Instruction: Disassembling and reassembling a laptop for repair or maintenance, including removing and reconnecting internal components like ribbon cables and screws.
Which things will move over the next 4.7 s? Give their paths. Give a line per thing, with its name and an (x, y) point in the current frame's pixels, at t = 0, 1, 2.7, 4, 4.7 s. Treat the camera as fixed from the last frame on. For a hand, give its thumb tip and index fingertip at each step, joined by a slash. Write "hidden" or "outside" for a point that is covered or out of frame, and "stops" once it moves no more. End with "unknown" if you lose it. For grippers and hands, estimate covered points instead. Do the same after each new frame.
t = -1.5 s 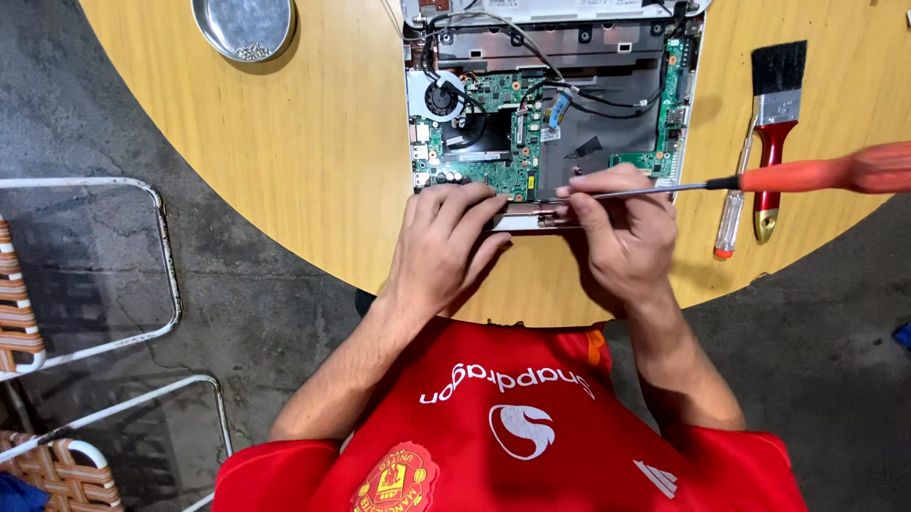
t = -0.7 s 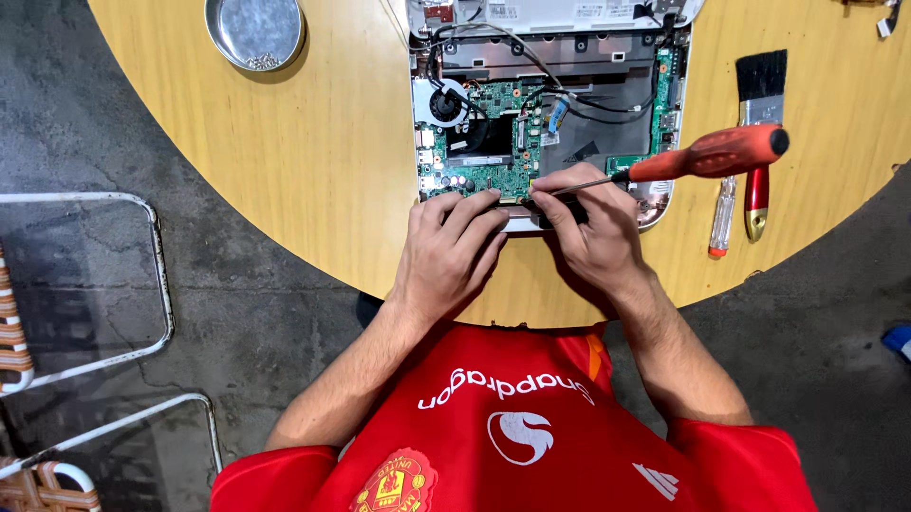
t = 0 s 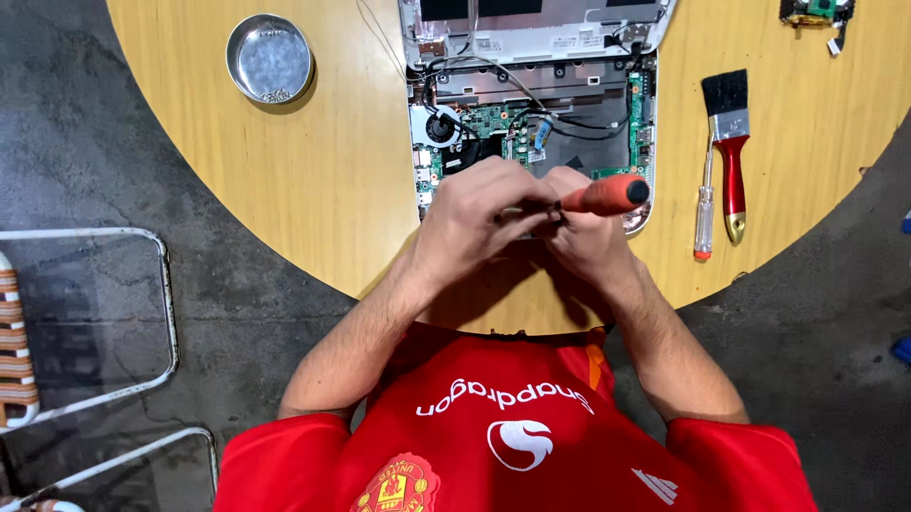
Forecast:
long screwdriver with orange-red handle: (572, 203) (564, 207) (860, 163) (750, 129) (750, 129)
left hand: (553, 211)/(557, 198) (547, 219)/(556, 211) (536, 210)/(530, 180) (452, 247)/(414, 165) (445, 252)/(407, 169)
right hand: (530, 204)/(544, 216) (596, 240)/(611, 208) outside (458, 222)/(447, 211) (431, 195)/(436, 194)

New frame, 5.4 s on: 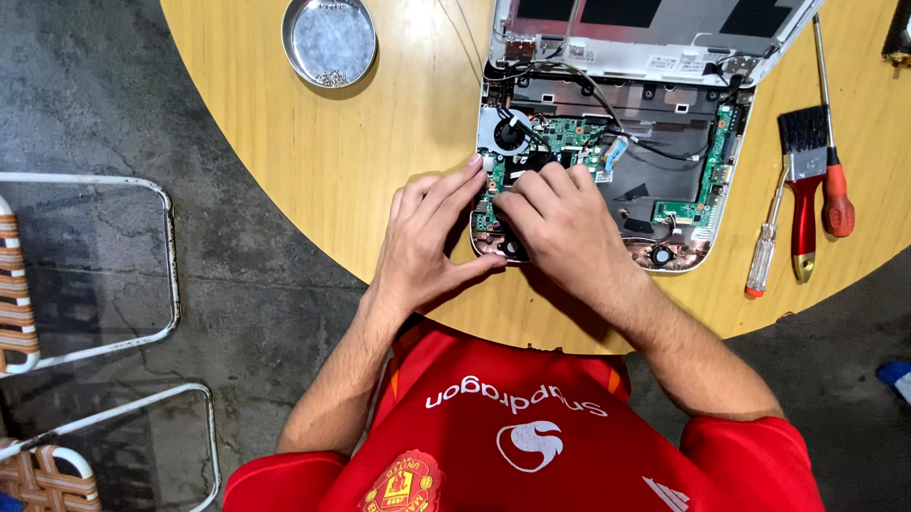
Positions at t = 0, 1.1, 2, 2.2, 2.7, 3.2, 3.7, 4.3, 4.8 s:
left hand: (510, 262)/(486, 173) (503, 226)/(502, 192) (513, 219)/(507, 185) (519, 215)/(519, 189) (670, 222)/(678, 215) (695, 216)/(676, 215) (677, 213)/(669, 206) (654, 223)/(673, 192) (655, 219)/(671, 192)
right hand: (506, 203)/(507, 201) (592, 249)/(605, 241) (742, 231)/(748, 221) (715, 243)/(720, 234) (684, 223)/(709, 242) (705, 239)/(717, 236) (678, 225)/(695, 222) (676, 222)/(681, 216) (682, 217)/(677, 212)

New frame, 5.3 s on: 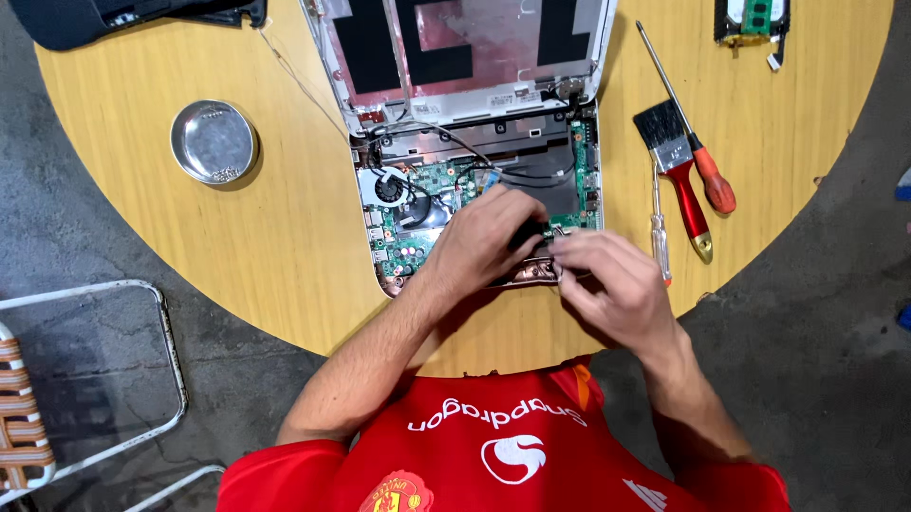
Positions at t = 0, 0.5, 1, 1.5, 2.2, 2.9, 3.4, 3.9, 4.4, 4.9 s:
thin white and red speaker cable: hidden (562, 247) (551, 256) (548, 260) (540, 257) (544, 249) (542, 245) (521, 245) (514, 258) (489, 267)
left hand: (539, 237)/(540, 217) (542, 246)/(541, 235) (505, 287)/(504, 269) (508, 291)/(510, 275) (506, 276)/(512, 256) (496, 272)/(504, 251) (492, 274)/(501, 247) (474, 263)/(483, 268) (461, 283)/(463, 280) (458, 283)/(458, 281)
right hand: (554, 267)/(553, 266) (564, 300)/(562, 304) (564, 317)/(562, 312) (574, 265)/(580, 257) (562, 237)/(563, 239) (556, 222)/(558, 224) (558, 220)/(559, 218) (540, 187)/(539, 194) (514, 280)/(517, 273) (498, 276)/(511, 277)

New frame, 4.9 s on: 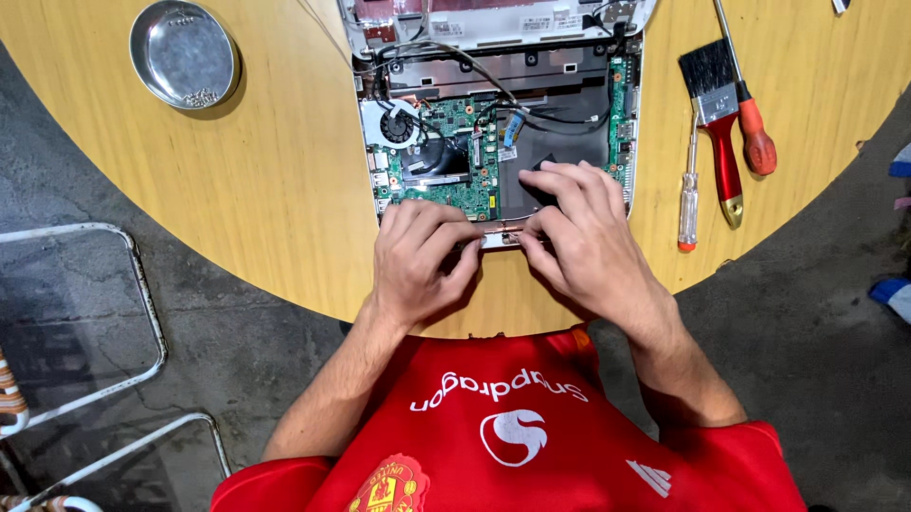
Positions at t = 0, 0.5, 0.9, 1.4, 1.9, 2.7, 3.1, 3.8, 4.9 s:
long screwdriver with orange-red handle: (744, 97) (744, 97) (744, 97) (744, 97) (744, 97) (744, 97) (746, 96) (587, 230) (584, 231)
small round black microphone on thin wire with white plug: hidden hidden (533, 262) (526, 266) (542, 255) (523, 285) (514, 274) (490, 224) (507, 205)
thin white and red speaker cable: (512, 220) (561, 212) stops
left hand: (478, 237)/(478, 235) (494, 255)/(487, 242) (529, 267)/(528, 254) (539, 271)/(532, 256) (537, 254)/(543, 253) (544, 261)/(551, 256) (531, 247)/(537, 245) (510, 189)/(518, 178) (509, 197)/(522, 191)
right hand: (521, 231)/(536, 233) (522, 245)/(527, 245) (531, 277)/(537, 264) (523, 272)/(525, 265) (550, 255)/(551, 245) (721, 164)/(715, 160) (754, 129)/(768, 111) (583, 255)/(592, 219) (598, 253)/(598, 216)

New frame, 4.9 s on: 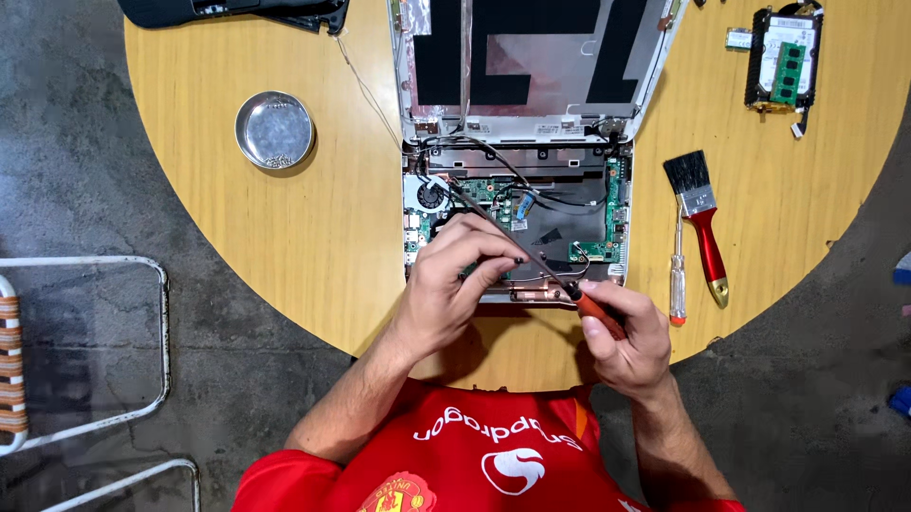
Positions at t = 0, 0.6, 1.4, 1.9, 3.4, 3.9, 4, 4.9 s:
long screwdriver with orange-red handle: (576, 294) (577, 312) (751, 241) (744, 223) stops
small round black microphone on thin wire with white plug: (512, 266) (508, 278) (468, 300) (482, 328) (544, 306) (514, 335) (508, 330) (509, 310)
left hand: (514, 257)/(524, 254) (509, 271)/(521, 270) (471, 272)/(477, 268) (485, 313)/(491, 307) (469, 302)/(492, 285) (487, 301)/(504, 289) (497, 302)/(503, 294) (505, 309)/(493, 311)
right hand: (590, 316)/(590, 284) (592, 331)/(589, 299) (756, 267)/(762, 245) (745, 251)/(758, 234) (519, 293)/(520, 291) (519, 291)/(515, 296) (523, 293)/(517, 297) (517, 302)/(527, 293)

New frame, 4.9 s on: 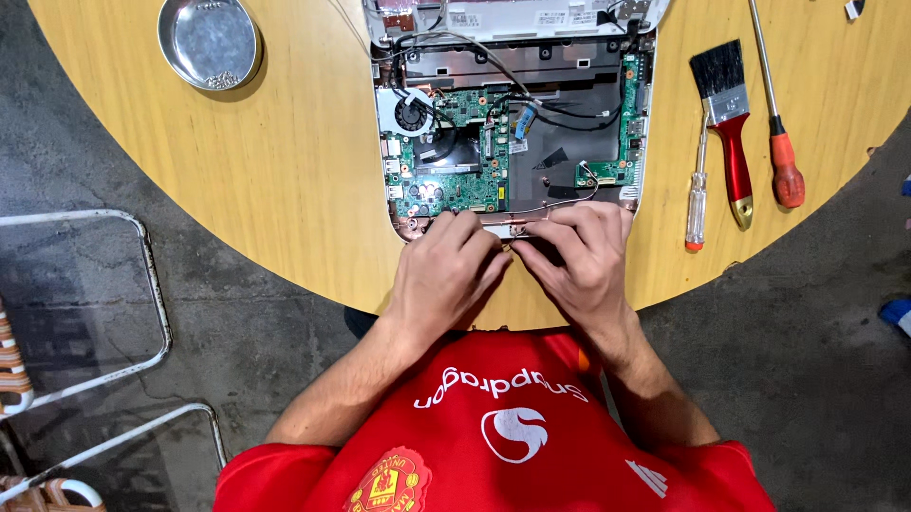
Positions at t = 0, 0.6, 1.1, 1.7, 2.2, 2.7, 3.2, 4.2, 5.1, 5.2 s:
small round black microphone on thin wire with white plug: (508, 247) (546, 278) (585, 243) (615, 230) (578, 235) (552, 249) hidden hidden hidden hidden
thin white and red speaker cable: (564, 202) (564, 202) hidden hidden hidden hidden hidden (487, 207) (528, 207) (533, 206)
left hand: (504, 247)/(490, 250) (527, 251)/(518, 245) (528, 232)/(530, 221) (539, 226)/(537, 216) (431, 198)/(434, 188) (409, 198)/(415, 193) (409, 201)/(414, 197) (480, 236)/(487, 221) (485, 234)/(490, 221) (493, 236)/(496, 228)
right hand: (517, 238)/(528, 227) (521, 246)/(524, 241) (535, 228)/(539, 222) (548, 219)/(548, 216) (528, 216)/(531, 216) (506, 227)/(513, 224) (515, 228)/(526, 207) (490, 204)/(495, 191) (539, 204)/(556, 200) (551, 206)/(564, 204)

